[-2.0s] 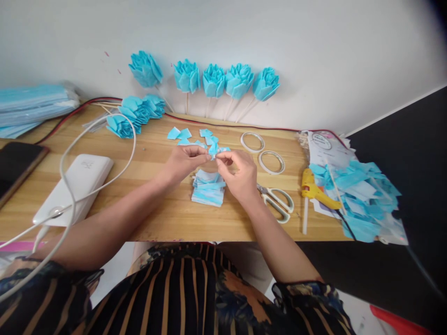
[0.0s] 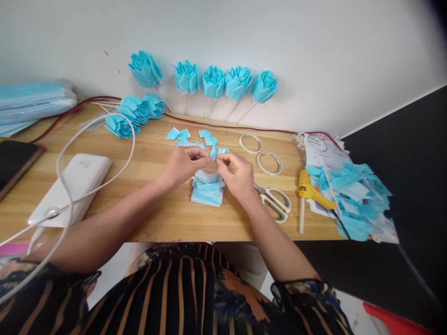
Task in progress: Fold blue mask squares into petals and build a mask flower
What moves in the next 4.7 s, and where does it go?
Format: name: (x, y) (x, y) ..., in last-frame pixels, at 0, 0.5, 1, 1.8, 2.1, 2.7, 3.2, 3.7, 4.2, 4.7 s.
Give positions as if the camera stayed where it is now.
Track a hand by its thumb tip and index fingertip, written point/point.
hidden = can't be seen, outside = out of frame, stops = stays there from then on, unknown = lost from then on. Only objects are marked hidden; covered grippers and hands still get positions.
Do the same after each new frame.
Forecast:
folded blue mask petal: (214, 153) (213, 151) (212, 153) (212, 153) (213, 154) (213, 151) (207, 138) (165, 102) (187, 122) (210, 143)
white tape backing scrap: hidden hidden hidden hidden hidden (218, 157) (229, 149) (171, 160) hidden hidden
left hand: (211, 161)/(208, 165) (212, 157)/(208, 163) (214, 159)/(208, 164) (214, 160)/(209, 164) (213, 160)/(209, 165) (213, 159)/(208, 163) (203, 145)/(198, 152) (164, 117)/(158, 127) (184, 134)/(178, 144) (207, 152)/(204, 157)
right hand: (219, 161)/(216, 166) (221, 159)/(215, 160) (217, 159)/(214, 163) (218, 160)/(214, 165) (219, 161)/(215, 166) (223, 160)/(218, 166) (234, 152)/(229, 156) (175, 159)/(171, 167) (175, 165)/(171, 167) (218, 155)/(214, 155)

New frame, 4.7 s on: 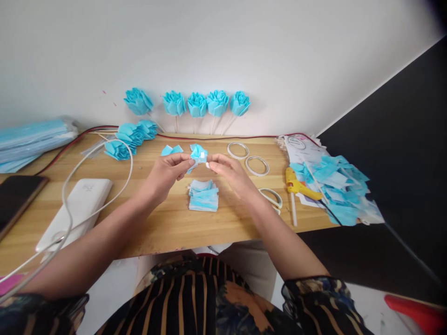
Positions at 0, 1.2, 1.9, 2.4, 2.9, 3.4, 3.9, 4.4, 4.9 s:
folded blue mask petal: (199, 154) (192, 165) (198, 171) (199, 171) (194, 168) (196, 170) stops
left hand: (197, 162)/(195, 167) (190, 165)/(188, 171) (196, 170)/(194, 177) (200, 172)/(196, 175) (195, 167)/(190, 170) (196, 168)/(195, 170) (197, 170)/(195, 175) (195, 169)/(193, 174) (194, 167)/(191, 173)
right hand: (207, 163)/(204, 164) (211, 174)/(206, 179) (201, 173)/(202, 177) (201, 173)/(202, 177) (202, 172)/(202, 176) (204, 174)/(198, 175) (199, 173)/(200, 177) (200, 174)/(198, 176) (214, 162)/(211, 169)

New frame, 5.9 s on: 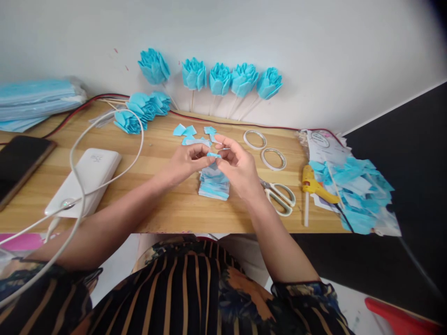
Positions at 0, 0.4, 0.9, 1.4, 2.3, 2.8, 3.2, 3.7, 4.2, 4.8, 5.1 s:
folded blue mask petal: (214, 156) (212, 159) (212, 160) (211, 158) (212, 159) (212, 159) (213, 157) (227, 203) (186, 221) (175, 186) (176, 180)
white tape backing scrap: hidden hidden hidden hidden hidden hidden hidden (224, 144) (164, 142) (176, 168) (176, 168)
left hand: (218, 159)/(212, 161) (214, 161)/(209, 164) (213, 156)/(207, 160) (213, 155)/(208, 158) (215, 156)/(210, 161) (215, 157)/(209, 161) (215, 155)/(209, 158) (222, 194)/(217, 201) (181, 216)/(179, 224) (167, 184)/(168, 188) (171, 178)/(171, 182)
right hand: (213, 159)/(212, 137) (212, 163)/(208, 138) (216, 158)/(215, 139) (218, 157)/(215, 161) (219, 157)/(214, 161) (219, 157)/(214, 163) (221, 155)/(219, 159) (224, 142)/(223, 146) (165, 141)/(163, 150) (163, 148)/(161, 161) (183, 158)/(174, 160)

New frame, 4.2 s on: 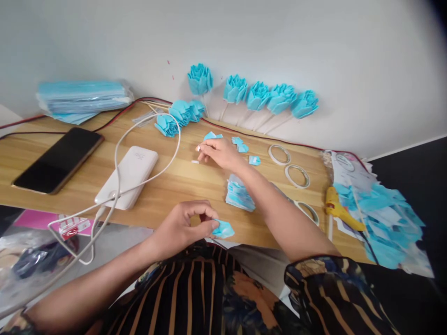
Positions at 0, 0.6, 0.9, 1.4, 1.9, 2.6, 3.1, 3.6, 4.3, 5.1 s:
folded blue mask petal: (223, 229) (213, 193) (213, 187) (221, 186) (265, 171) (272, 173) stops
blue mask square: (226, 155) (226, 155) (226, 155) (226, 155) (226, 155) (226, 155) (226, 155) (226, 155) (226, 155) (256, 159)
white tape backing scrap: (198, 148) (205, 174) stops
left hand: (220, 223)/(216, 231) (208, 190)/(206, 193) (211, 185)/(208, 188) (217, 186)/(217, 191) (216, 192)/(225, 191) (227, 178)/(232, 177) (220, 147)/(224, 141) (216, 137)/(220, 128) (219, 148)/(221, 150) (252, 159)/(248, 150)
right hand: (201, 147)/(197, 155) (200, 154)/(196, 166) (223, 167)/(212, 168) (228, 182)/(226, 190) (278, 175)/(274, 177) (277, 169)/(271, 173) (250, 155)/(242, 145) (268, 141)/(264, 143) (266, 170)/(260, 163) (256, 163)/(262, 141)

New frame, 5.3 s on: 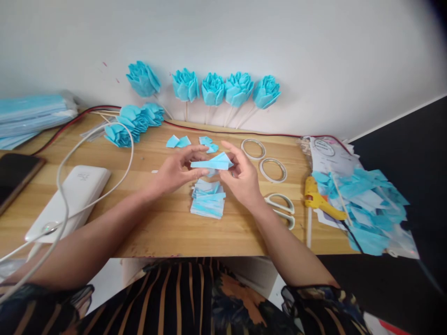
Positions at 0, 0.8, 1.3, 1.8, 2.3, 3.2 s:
white mask layer square: (210, 173) (194, 160) (193, 167) (193, 167) (188, 157) (215, 163)
left hand: (211, 172)/(210, 153) (192, 155)/(190, 157) (215, 172)/(209, 164) (206, 166)/(206, 163) (214, 178)/(211, 173) (209, 167)/(205, 169)
right hand: (215, 168)/(219, 143) (229, 152)/(230, 141) (220, 155)/(226, 139) (213, 163)/(217, 149) (216, 160)/(216, 150) (210, 167)/(223, 139)

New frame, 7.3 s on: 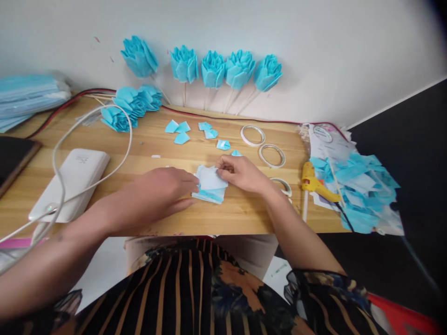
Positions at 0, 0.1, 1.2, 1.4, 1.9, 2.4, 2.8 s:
white-handled scissors: (281, 187) (281, 187) (258, 184) (268, 183) (282, 181) (288, 192) (288, 192)
white tape backing scrap: (156, 156) (156, 156) (148, 153) (147, 152) (145, 152) (140, 159) hidden
left hand: (195, 196)/(198, 197) (195, 190)/(197, 192) (163, 155)/(170, 147) (143, 149)/(152, 134) (131, 160)/(139, 135) (135, 156)/(143, 143) (148, 162)/(155, 151)
right hand: (219, 174)/(219, 174) (219, 173)/(219, 174) (257, 186)/(256, 174) (266, 185)/(265, 172) (282, 179)/(286, 166) (260, 170)/(256, 155) (253, 173)/(247, 161)

